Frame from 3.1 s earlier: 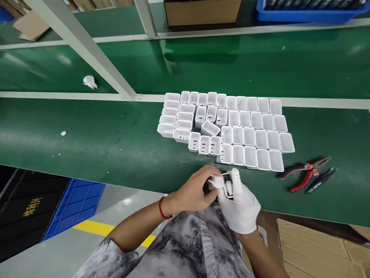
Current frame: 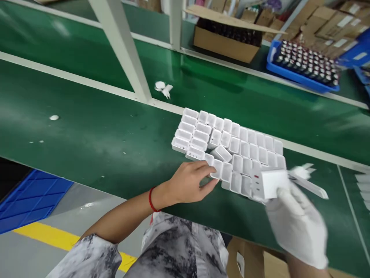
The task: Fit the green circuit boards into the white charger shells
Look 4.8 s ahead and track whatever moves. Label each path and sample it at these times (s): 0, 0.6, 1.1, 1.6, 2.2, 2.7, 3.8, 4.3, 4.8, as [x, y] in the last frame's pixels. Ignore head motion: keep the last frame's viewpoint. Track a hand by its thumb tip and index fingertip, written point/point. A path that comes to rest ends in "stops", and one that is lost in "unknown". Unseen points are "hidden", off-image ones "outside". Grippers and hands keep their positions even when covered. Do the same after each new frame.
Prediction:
white charger shell: [269, 184] [255, 118] [276, 121] stops
green circuit board with white plug: [296, 176] [257, 112] [276, 118] stops
white charger shell: [208, 160] [200, 158] [204, 161] [208, 167] [216, 167] [228, 174] [225, 173] [229, 167] [234, 175]
green circuit board with white plug: [162, 87] [162, 87] [181, 81] [202, 74] [244, 185] [267, 192] [251, 182] [240, 169] [246, 169]
left hand: [217, 178]/[216, 176] [203, 171]/[200, 167] [202, 172]/[203, 173] [201, 180]/[201, 176] [221, 184]/[231, 149] [244, 198]/[262, 161] [242, 195]/[262, 159] [243, 188]/[245, 153] [274, 203]/[280, 152]
right hand: [277, 185]/[270, 169] [242, 103]/[241, 104] [174, 92]/[184, 93] [204, 89]/[211, 77] [246, 184]/[250, 164] [268, 190]/[264, 181] [263, 185]/[262, 184] [263, 187]/[290, 154] [245, 175]/[232, 155]

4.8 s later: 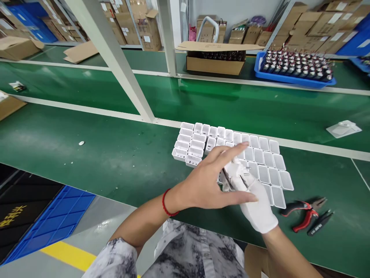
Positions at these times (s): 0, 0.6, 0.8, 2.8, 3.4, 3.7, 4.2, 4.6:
white charger shell: [231, 178] [236, 168] [238, 171] [266, 119] stops
green circuit board with white plug: [236, 170] [234, 167] [236, 171] [266, 113] stops
left hand: [253, 195]/[250, 150] [245, 186]/[231, 158] [238, 188]/[229, 158] [214, 185]/[204, 189] [214, 182]/[201, 183] stops
right hand: [232, 174]/[222, 159] [239, 161]/[225, 148] [247, 168]/[227, 149] unknown

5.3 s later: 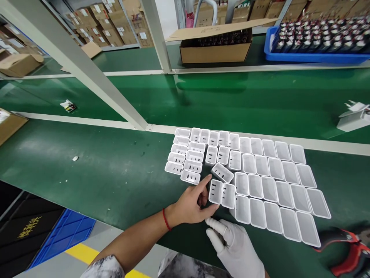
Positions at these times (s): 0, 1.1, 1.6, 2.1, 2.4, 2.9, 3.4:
white charger shell: [216, 192] [210, 206] [202, 214] stops
left hand: [216, 206]/[214, 175] [216, 246]/[201, 196] [210, 240]/[207, 203] [208, 235]/[206, 201] [210, 236]/[206, 200] stops

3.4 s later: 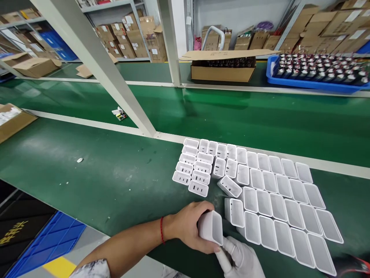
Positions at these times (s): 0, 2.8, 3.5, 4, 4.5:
white charger shell: [212, 228] hidden hidden [209, 233] [226, 238]
green circuit board with white plug: [120, 114] [120, 114] [132, 117] [63, 116] [240, 265]

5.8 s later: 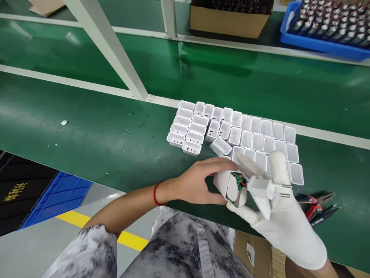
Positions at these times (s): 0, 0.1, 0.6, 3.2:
white charger shell: [225, 184] [226, 181] [228, 185] [219, 210]
green circuit board with white plug: [237, 186] [234, 181] [239, 184] [247, 216]
left hand: [233, 205]/[243, 171] [235, 204]/[241, 168] [238, 208]/[248, 171] [236, 253]/[237, 194]
right hand: [237, 197]/[241, 155] [228, 206]/[247, 151] [238, 186]/[256, 150] [235, 194]/[234, 187]

